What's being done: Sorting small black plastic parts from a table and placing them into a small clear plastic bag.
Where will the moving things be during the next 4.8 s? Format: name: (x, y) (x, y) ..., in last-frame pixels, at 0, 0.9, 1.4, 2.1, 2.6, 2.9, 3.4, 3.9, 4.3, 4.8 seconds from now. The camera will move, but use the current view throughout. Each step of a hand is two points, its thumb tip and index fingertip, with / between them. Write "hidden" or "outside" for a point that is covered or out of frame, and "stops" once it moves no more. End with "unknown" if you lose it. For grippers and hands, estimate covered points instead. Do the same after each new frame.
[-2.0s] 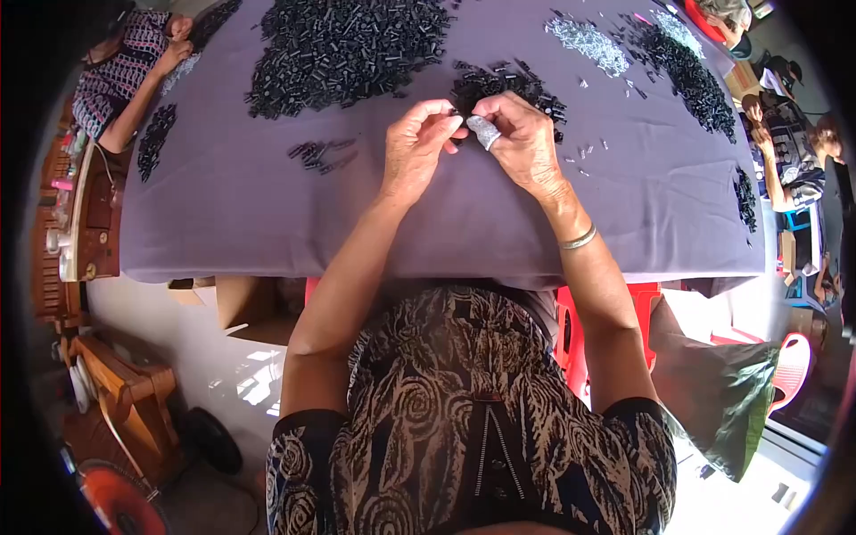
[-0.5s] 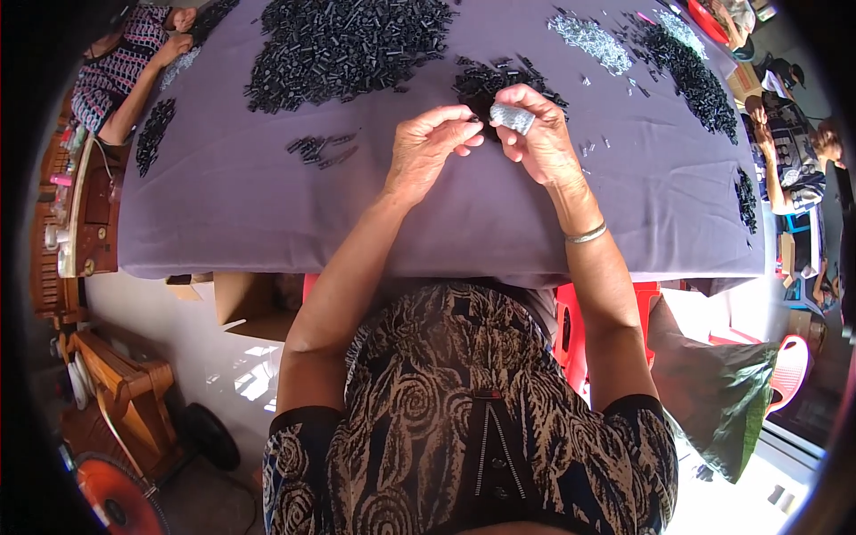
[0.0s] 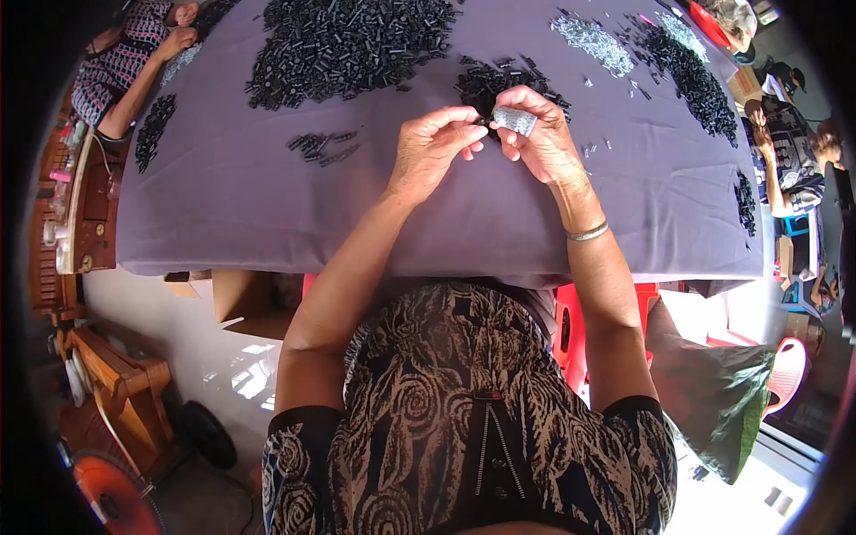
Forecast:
small black plastic clip: (481, 122) (483, 126) (485, 123) (487, 117) (520, 118) (517, 119) (438, 120) (367, 129) hidden hidden
left hand: (479, 131)/(478, 117) (480, 137)/(479, 125) (481, 134)/(480, 121) (486, 128)/(483, 118) (525, 132)/(518, 108) (544, 131)/(543, 103) (524, 121)/(522, 99) (370, 137)/(363, 124) (358, 133)/(352, 121) (499, 135)/(505, 123)
right hand: (502, 115)/(498, 106) (497, 122)/(492, 116) (499, 115)/(489, 116) (524, 89)/(490, 117) (534, 101)/(513, 132) (528, 103)/(517, 123) (519, 104)/(506, 124) (524, 91)/(516, 128) (600, 78)/(596, 106) (554, 142)/(551, 133)

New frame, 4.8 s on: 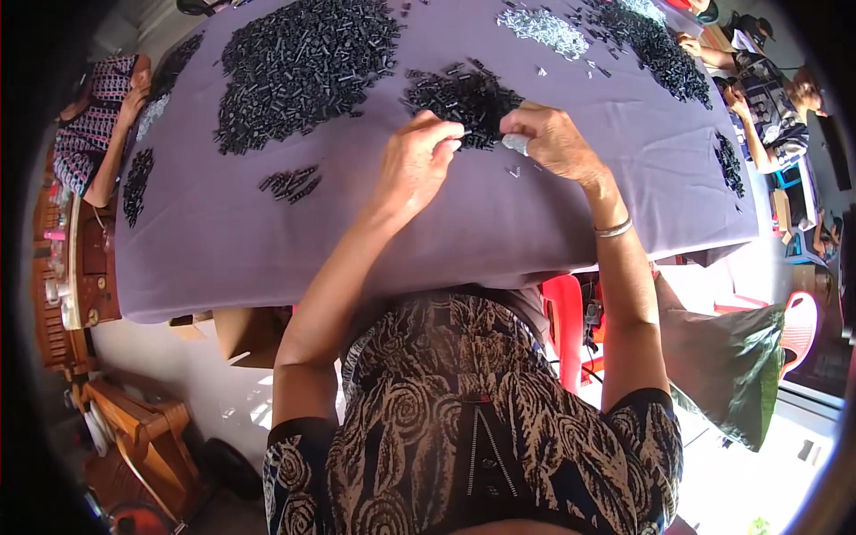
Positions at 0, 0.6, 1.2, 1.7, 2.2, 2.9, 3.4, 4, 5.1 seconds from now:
small black plastic clip: hidden (432, 122) (450, 128) (443, 119) (463, 136) (457, 135) (410, 107) (386, 102) (398, 102)
left hand: (454, 143)/(458, 131) (434, 129)/(432, 114) (452, 137)/(447, 122) (443, 126)/(441, 111) (463, 146)/(465, 130) (461, 145)/(460, 132) (412, 116)/(407, 100) (390, 109)/(386, 97) (400, 111)/(395, 98)
right hand: (513, 139)/(508, 131) (494, 138)/(494, 133) (477, 142)/(454, 128) (549, 122)/(549, 118) (537, 165)/(536, 159) (468, 125)/(465, 123) (493, 116)/(482, 108) (472, 130)/(468, 128) (434, 151)/(428, 144)

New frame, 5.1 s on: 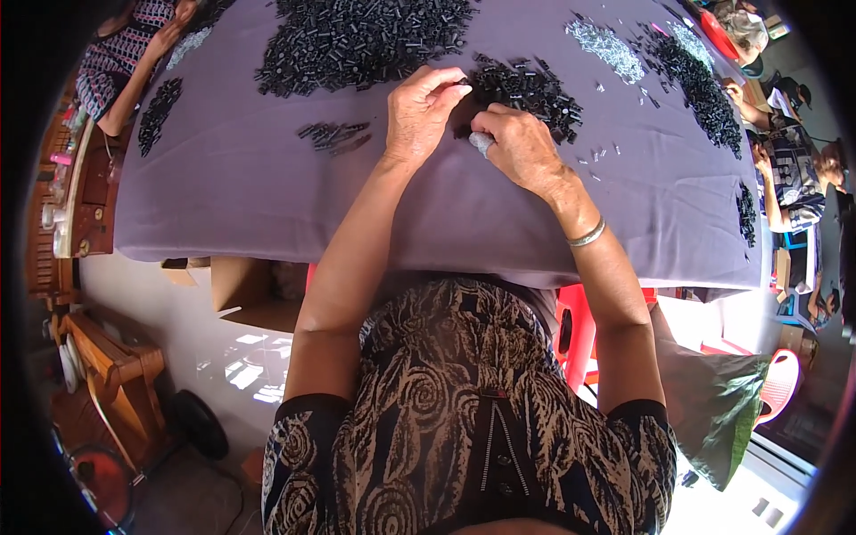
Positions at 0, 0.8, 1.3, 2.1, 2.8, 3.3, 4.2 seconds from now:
small black plastic clip: (464, 82) (465, 81) (494, 106) (502, 115) (503, 117) (510, 108) hidden
left hand: (464, 90)/(462, 77) (464, 90)/(463, 77) (491, 116)/(495, 102) (500, 128)/(498, 114) (503, 128)/(501, 113) (503, 120)/(504, 107) (564, 135)/(569, 107)
right hand: (488, 138)/(483, 129) (480, 131)/(476, 122) (516, 107)/(512, 102) (515, 115)/(510, 104) (522, 120)/(511, 106) (541, 89)/(515, 99) (557, 101)/(536, 119)

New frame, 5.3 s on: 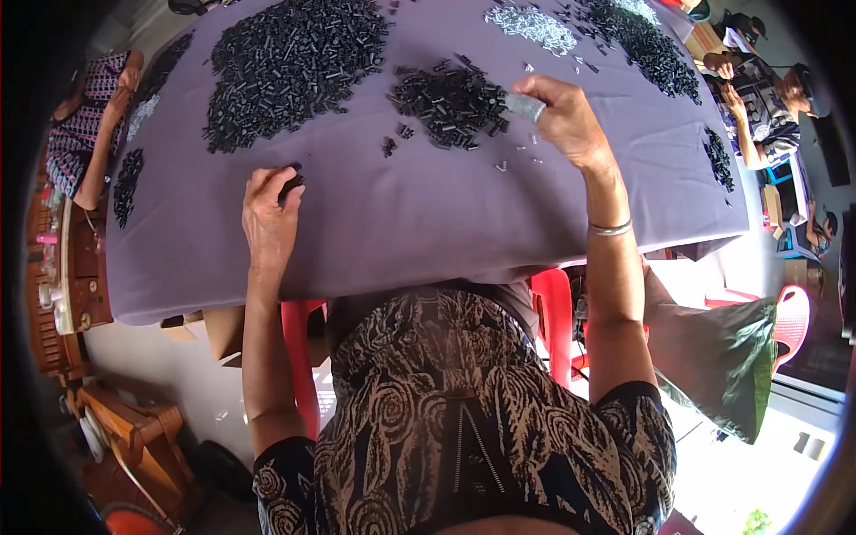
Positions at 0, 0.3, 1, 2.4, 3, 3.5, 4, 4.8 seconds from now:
small black plastic clip: hidden hidden hidden (422, 130) (430, 128) (392, 114) (405, 124) (407, 130)
small black plastic piece: hidden hidden hidden hidden (439, 126) (414, 166) (424, 166) hidden
left hand: (295, 187)/(293, 171) (332, 164)/(328, 149) (414, 139)/(419, 122) (416, 132)/(416, 117) (427, 138)/(429, 124) (395, 124)/(388, 110) (408, 133)/(401, 122) (412, 136)/(403, 125)
right hand: (520, 101)/(513, 98) (489, 125)/(484, 118) (456, 132)/(455, 125) (443, 142)/(441, 129) (441, 132)/(440, 124) (442, 138)/(440, 130) (432, 172)/(434, 163) outside

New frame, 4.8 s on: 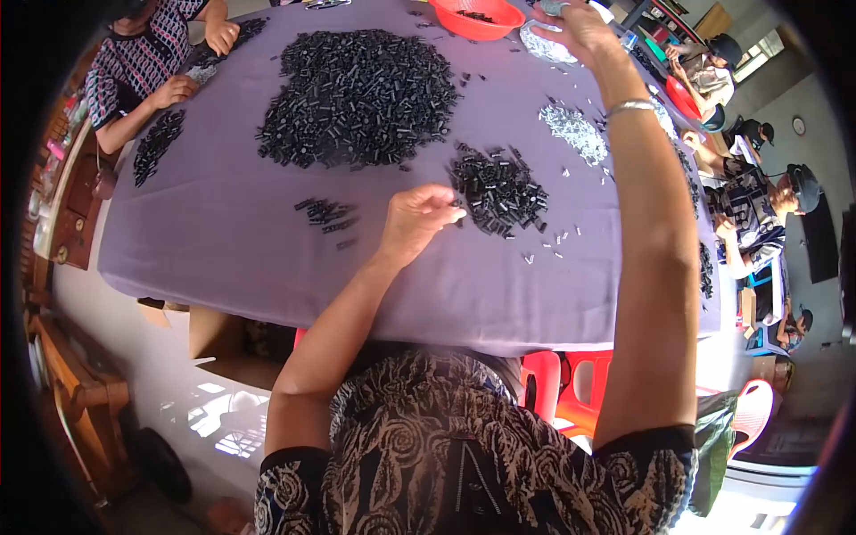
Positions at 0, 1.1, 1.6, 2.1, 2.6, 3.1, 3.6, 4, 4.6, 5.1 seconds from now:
small black plastic clip: (457, 205) (447, 190) (466, 206) (476, 216) (478, 214) (473, 215) (472, 207) (466, 205) (472, 209) (474, 208)
left hand: (460, 211)/(455, 198) (453, 204)/(452, 184) (470, 214)/(469, 199) (476, 225)/(476, 212) (477, 224)/(475, 212) (477, 225)/(474, 213) (471, 216)/(471, 200) stops
right hand: (559, 12)/(552, 0) (454, 195)/(462, 195) (548, 226)/(546, 217) (550, 240)/(546, 236) (492, 205)/(484, 201) (485, 210)/(481, 206) (548, 206)/(541, 198) (521, 234)/(514, 226) (502, 211)/(497, 208) (489, 196)/(481, 192)

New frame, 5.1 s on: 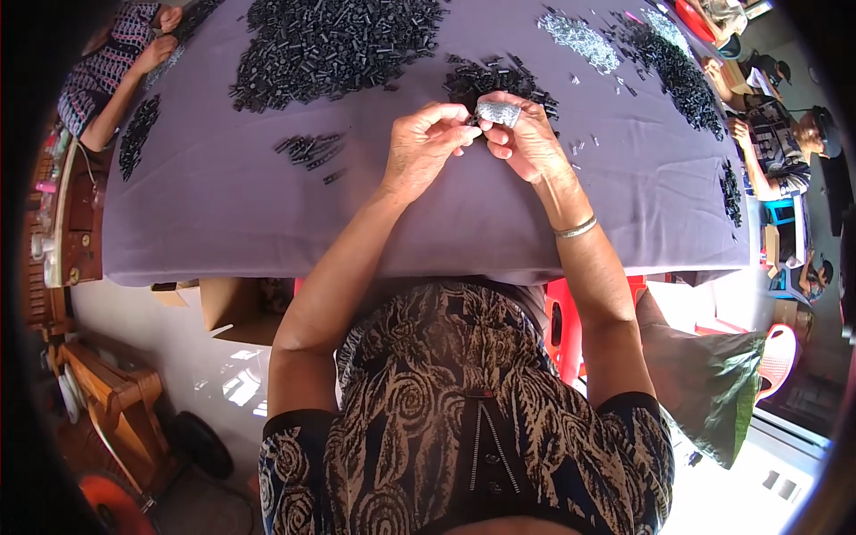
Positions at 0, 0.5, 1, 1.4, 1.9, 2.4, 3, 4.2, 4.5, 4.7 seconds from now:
left hand: (471, 131)/(471, 116) (475, 133)/(473, 118) (471, 132)/(468, 122) (474, 129)/(471, 119) (478, 130)/(476, 108) (507, 112)/(510, 109) (506, 115)/(501, 111) (437, 113)/(439, 102) (415, 104)/(415, 94) (421, 107)/(420, 99)
right hand: (489, 106)/(479, 102) (483, 111)/(478, 109) (473, 116)/(469, 113) (492, 95)/(475, 111) (488, 104)/(476, 135) (514, 99)/(493, 133) (507, 97)/(488, 122) (568, 97)/(565, 125) (524, 110)/(523, 104) (552, 120)/(546, 111)

